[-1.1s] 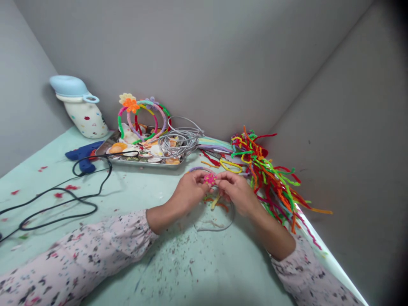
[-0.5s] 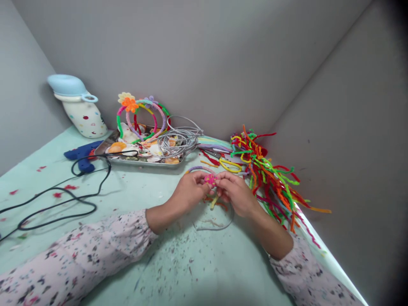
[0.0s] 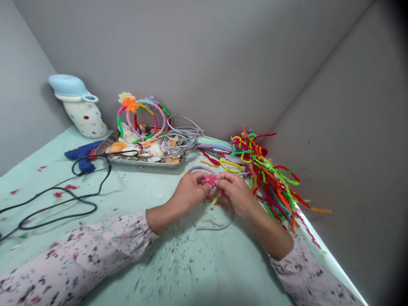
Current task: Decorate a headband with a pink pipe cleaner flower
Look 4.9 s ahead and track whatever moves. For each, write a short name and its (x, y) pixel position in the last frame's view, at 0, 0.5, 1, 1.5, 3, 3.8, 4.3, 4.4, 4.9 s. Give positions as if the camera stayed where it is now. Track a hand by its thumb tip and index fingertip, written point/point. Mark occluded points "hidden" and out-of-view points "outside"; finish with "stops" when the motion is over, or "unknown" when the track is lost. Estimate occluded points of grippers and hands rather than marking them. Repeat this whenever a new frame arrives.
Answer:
left hand: (213, 187)/(217, 183) (214, 188)/(216, 186) (214, 188)/(216, 186) (215, 183)/(215, 180) (212, 173)/(213, 178) (211, 184)/(208, 181) (215, 181)/(213, 180) (213, 175)/(211, 177) (211, 172)/(210, 178)
right hand: (216, 182)/(216, 185) (217, 182)/(216, 184) (216, 183)/(216, 184) (219, 177)/(217, 179) (214, 176)/(214, 181) (213, 177)/(212, 183) (216, 175)/(213, 182) (219, 172)/(213, 177) (212, 182)/(207, 184)

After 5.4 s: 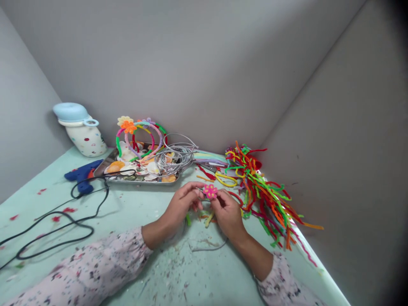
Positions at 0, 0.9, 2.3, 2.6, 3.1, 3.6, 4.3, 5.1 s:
pink pipe cleaner flower: (210, 192) (201, 192) (205, 195) stops
left hand: (204, 192)/(208, 187) (205, 195)/(206, 196) (205, 197)/(209, 196) (205, 197)/(207, 198) (204, 194)/(205, 193) stops
right hand: (212, 197)/(209, 202) (209, 199)/(205, 195) (206, 198)/(205, 199) (208, 199)/(206, 199) (208, 206)/(208, 199) (206, 204)/(203, 199) (210, 202)/(208, 200) (210, 204)/(207, 201)

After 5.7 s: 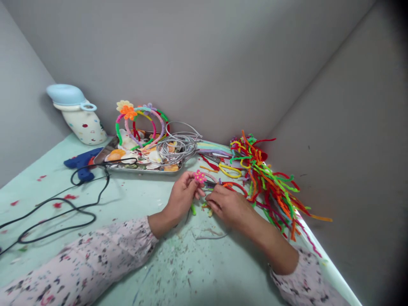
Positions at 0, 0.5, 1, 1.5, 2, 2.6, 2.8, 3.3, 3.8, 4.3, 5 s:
right hand: (211, 201)/(209, 205) (214, 197)/(211, 199) (213, 197)/(209, 199) (206, 199)/(203, 206) (208, 202)/(205, 205) (208, 200)/(202, 202) (210, 198)/(203, 199) (212, 195)/(210, 195) (213, 185)/(211, 186) (219, 188)/(215, 187) (218, 187)/(213, 188)

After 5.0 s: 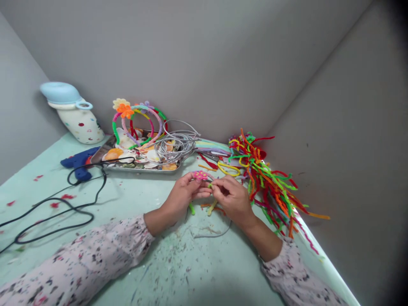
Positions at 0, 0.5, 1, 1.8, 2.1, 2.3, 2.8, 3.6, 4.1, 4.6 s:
pink pipe cleaner flower: (200, 176) (202, 176) (202, 178) (202, 179) (204, 181) (203, 180) (203, 181) (209, 185) stops
left hand: (204, 180)/(204, 180) (206, 181)/(205, 181) (206, 180)/(206, 181) (205, 181)/(205, 181) (206, 183)/(205, 184) (206, 183)/(205, 184) (205, 183)/(204, 184) (207, 187)/(211, 188) stops
right hand: (216, 186)/(211, 187) (223, 183)/(218, 183) (218, 187)/(212, 187) (213, 193)/(208, 192) (209, 194)/(207, 197) (210, 194)/(208, 195) (208, 194)/(206, 196) (219, 187)/(214, 186) (216, 190)/(210, 186) (221, 193)/(208, 187)

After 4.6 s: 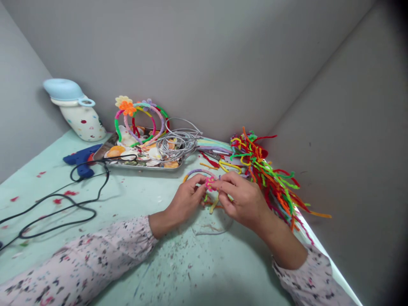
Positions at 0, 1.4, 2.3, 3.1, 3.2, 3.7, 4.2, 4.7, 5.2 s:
pink pipe cleaner flower: (210, 184) (211, 184) (212, 186) (216, 194) (216, 194) (217, 196) (217, 197) (217, 201) (218, 203)
left hand: (209, 185)/(213, 185) (210, 184)/(214, 184) (211, 185)/(215, 186) (213, 192)/(219, 197) (212, 193)/(219, 198) (213, 193)/(220, 199) (213, 194)/(222, 197) (214, 198)/(221, 203) (215, 200)/(221, 205)
right hand: (223, 192)/(210, 185) (224, 190)/(212, 185) (224, 187)/(214, 183) (218, 190)/(214, 178) (218, 190)/(213, 178) (219, 192)/(213, 180) (222, 190)/(217, 178) (219, 195)/(213, 182) (221, 195)/(214, 185)

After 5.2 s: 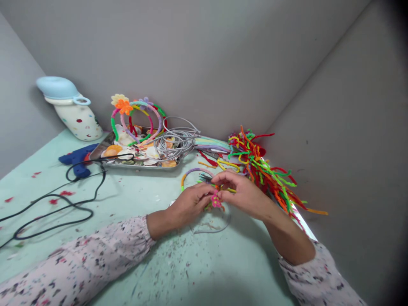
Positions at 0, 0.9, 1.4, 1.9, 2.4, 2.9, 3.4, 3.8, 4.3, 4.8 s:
pink pipe cleaner flower: (215, 201) (204, 176) (203, 175) (207, 178) (208, 182) (213, 183) (213, 185) (217, 185) (218, 182) (212, 186)
left hand: (212, 198)/(219, 203) (208, 178)/(210, 178) (203, 175)/(206, 173) (204, 180)/(209, 179) (203, 182)/(208, 183) (203, 181)/(206, 183) (204, 185)/(209, 179) (204, 184)/(206, 186) (206, 186)/(210, 181) (207, 187)/(210, 187)
right hand: (219, 193)/(212, 183) (220, 186)/(216, 176) (216, 181)/(214, 177) (215, 184)/(209, 170) (212, 180)/(207, 175) (213, 183)/(213, 181) (215, 184)/(214, 183) (220, 185)/(218, 185) (223, 183)/(221, 182) (214, 185)/(214, 184)

